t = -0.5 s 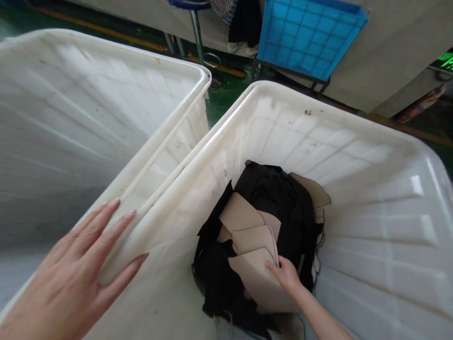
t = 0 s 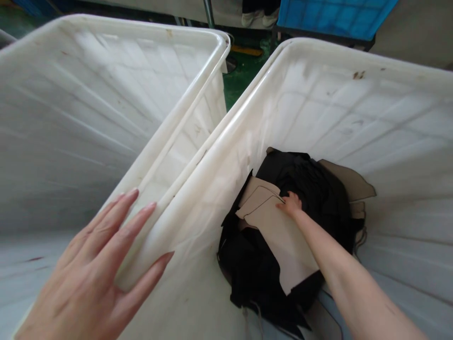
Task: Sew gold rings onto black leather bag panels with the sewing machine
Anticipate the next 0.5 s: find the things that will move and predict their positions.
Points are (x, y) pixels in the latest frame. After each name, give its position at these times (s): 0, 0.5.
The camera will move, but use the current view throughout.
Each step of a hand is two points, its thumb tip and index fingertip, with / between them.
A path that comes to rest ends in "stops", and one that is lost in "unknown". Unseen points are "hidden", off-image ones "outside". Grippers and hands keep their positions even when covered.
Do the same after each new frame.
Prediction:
bunch of beige leather panels: (283, 236) (272, 230)
right hand: (275, 203)/(278, 199) (266, 197)/(269, 197)

